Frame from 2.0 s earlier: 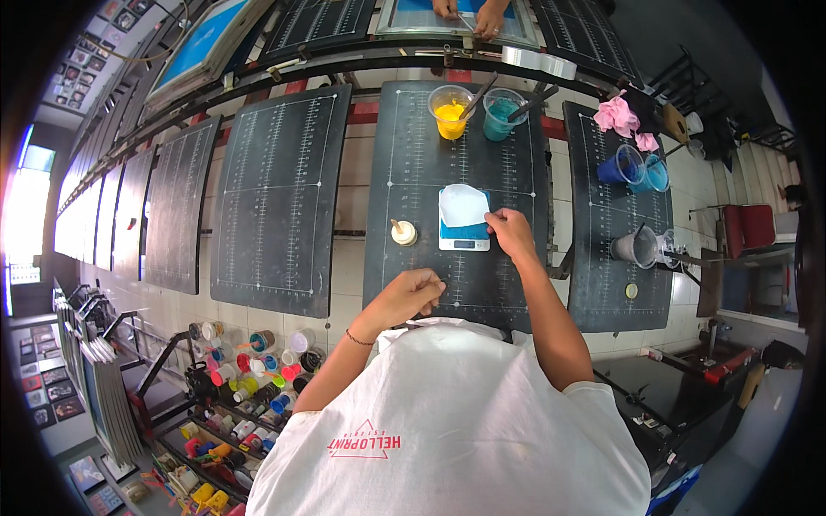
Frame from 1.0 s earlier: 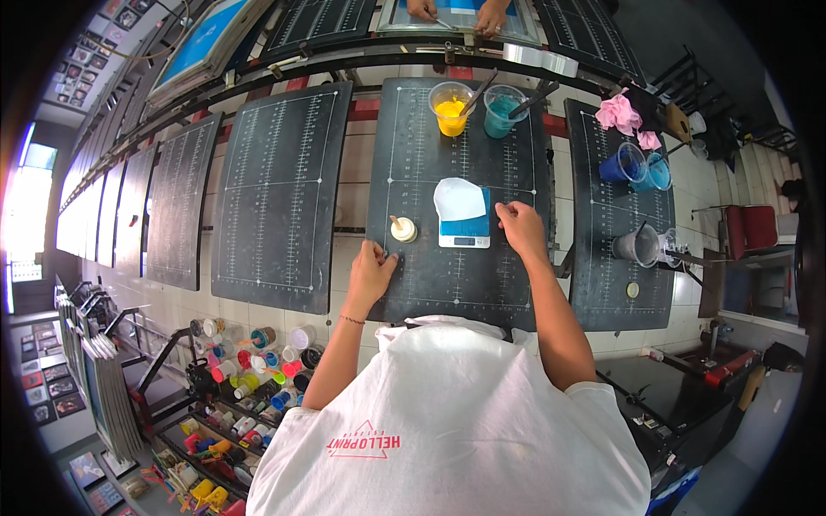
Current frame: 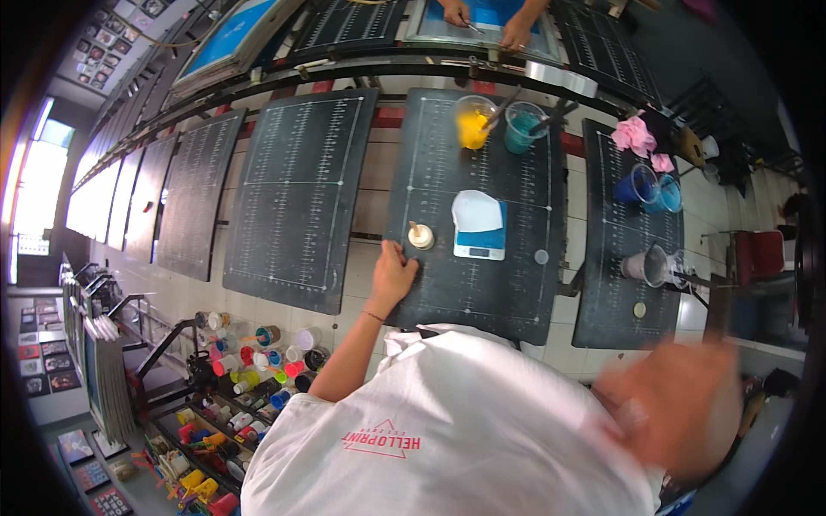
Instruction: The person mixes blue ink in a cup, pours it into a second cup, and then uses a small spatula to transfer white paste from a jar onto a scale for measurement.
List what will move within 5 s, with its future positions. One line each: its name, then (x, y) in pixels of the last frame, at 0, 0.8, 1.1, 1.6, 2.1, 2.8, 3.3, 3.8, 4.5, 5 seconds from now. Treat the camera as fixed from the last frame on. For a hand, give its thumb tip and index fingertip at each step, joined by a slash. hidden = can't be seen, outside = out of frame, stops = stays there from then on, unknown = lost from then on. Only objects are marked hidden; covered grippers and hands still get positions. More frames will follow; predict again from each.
left hand: (413, 261)/(398, 251) (347, 261)/(339, 261) (500, 278)/(508, 253) (672, 368)/(675, 344) (673, 382)/(686, 353) (614, 285)/(636, 248) (305, 215)/(319, 226) (388, 260)/(382, 258) (425, 253)/(411, 229) (427, 247)/(414, 223)
right hand: (625, 405)/(626, 375) outside outside outside unknown

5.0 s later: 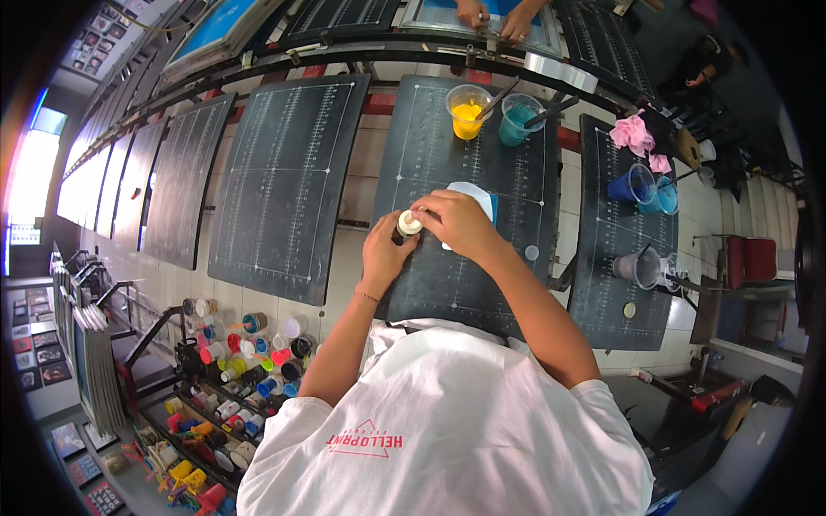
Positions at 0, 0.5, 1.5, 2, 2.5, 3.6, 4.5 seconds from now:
small jar of white paste: (407, 226) (415, 222) (425, 217) stops
small wooden spatula: (414, 214) (434, 210) (469, 198) (486, 191) (483, 191) (445, 211) (485, 192)
left hand: (417, 238)/(404, 214) (422, 235)/(410, 210) (433, 231)/(420, 206) stops
right hand: (417, 216)/(418, 211) (435, 206)/(437, 206) (488, 187)/(480, 192) (494, 186)/(494, 186) (492, 187)/(494, 185) (450, 206)/(449, 207) (499, 185)/(492, 189)

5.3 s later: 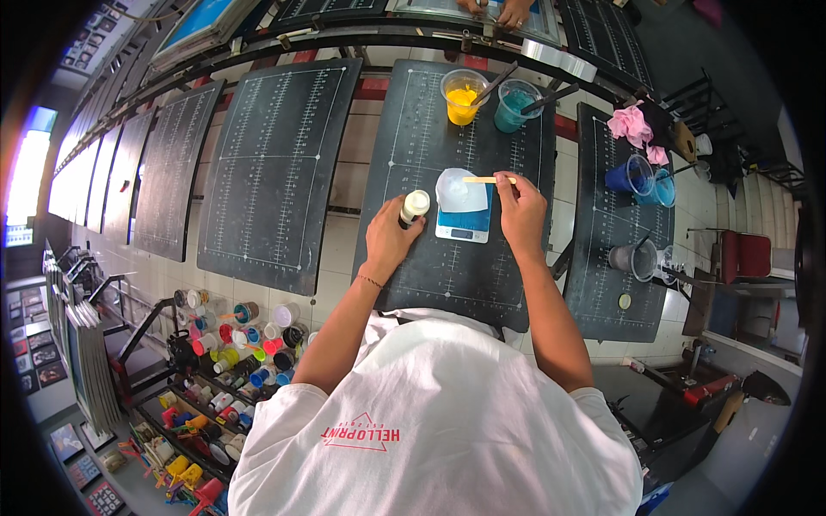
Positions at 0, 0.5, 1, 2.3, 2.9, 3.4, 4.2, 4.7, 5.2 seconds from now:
small wooden spatula: (485, 179) (438, 196) (449, 195) (478, 181) (475, 182) (437, 200) (452, 198) (454, 198) (462, 193)
right hand: (499, 176)/(498, 176) (449, 193)/(448, 189) (458, 186)/(452, 192) (488, 183)/(488, 178) (487, 186)/(487, 181) (444, 205)/(443, 197) (461, 189)/(461, 193) (471, 187)/(464, 192) (480, 182)/(471, 187)

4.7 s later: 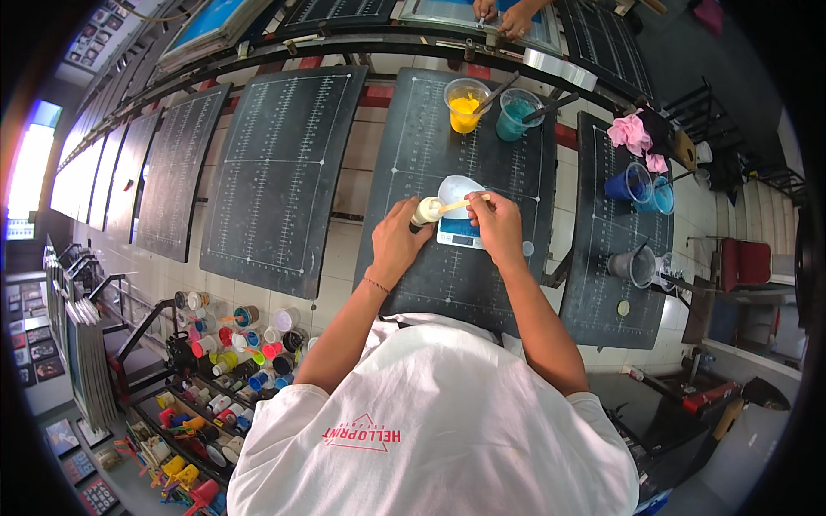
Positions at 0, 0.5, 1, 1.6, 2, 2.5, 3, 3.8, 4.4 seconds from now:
small jar of white paste: (426, 212) (427, 211) (419, 212) (413, 220) (411, 225) (411, 216) (422, 218) (423, 216) (427, 205)
small wooden spatula: (456, 205) (463, 199) (487, 187) (496, 195) (500, 200) (499, 200) (440, 210) (450, 211) (473, 194)
left hand: (429, 225)/(419, 199) (432, 226)/(419, 202) (423, 225)/(410, 203) (421, 233)/(406, 211) (420, 237)/(404, 217) (418, 229)/(404, 207) (425, 231)/(414, 206) (426, 229)/(416, 204) (432, 220)/(420, 194)
right hand: (472, 194)/(465, 199) (481, 189)/(472, 194) (496, 184)/(495, 183) (518, 195)/(509, 195) (521, 201)/(511, 201) (519, 198)/(508, 199) (444, 205)/(446, 205) (460, 203)/(456, 206) (491, 184)/(481, 190)

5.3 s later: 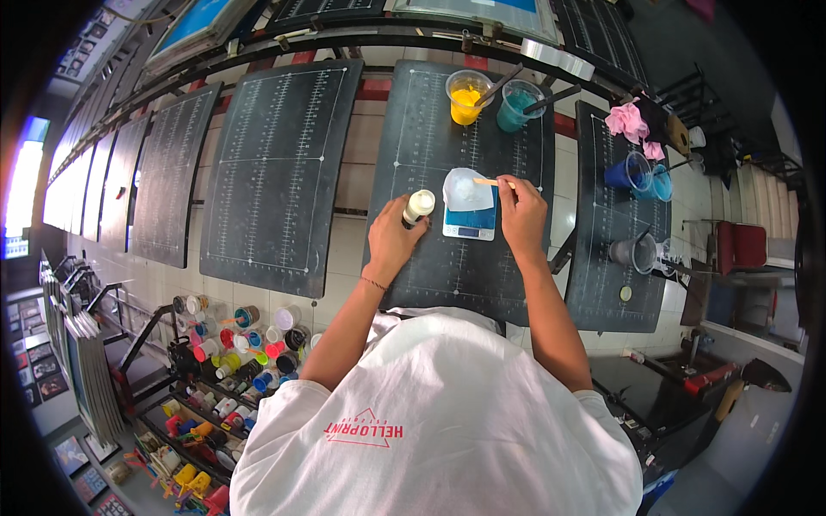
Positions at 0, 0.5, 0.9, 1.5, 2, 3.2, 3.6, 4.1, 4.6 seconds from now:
small wooden spatula: (490, 182) (497, 184) (498, 186) (491, 188) (491, 190) (503, 196) (494, 191) (485, 190) (491, 187)
right hand: (501, 181)/(501, 179) (513, 179)/(507, 181) (511, 180)/(509, 184) (506, 182)/(501, 187) (507, 186)/(499, 189) (517, 188)/(517, 192) (507, 185)/(508, 188) (498, 183)/(495, 188) (508, 182)/(500, 184)

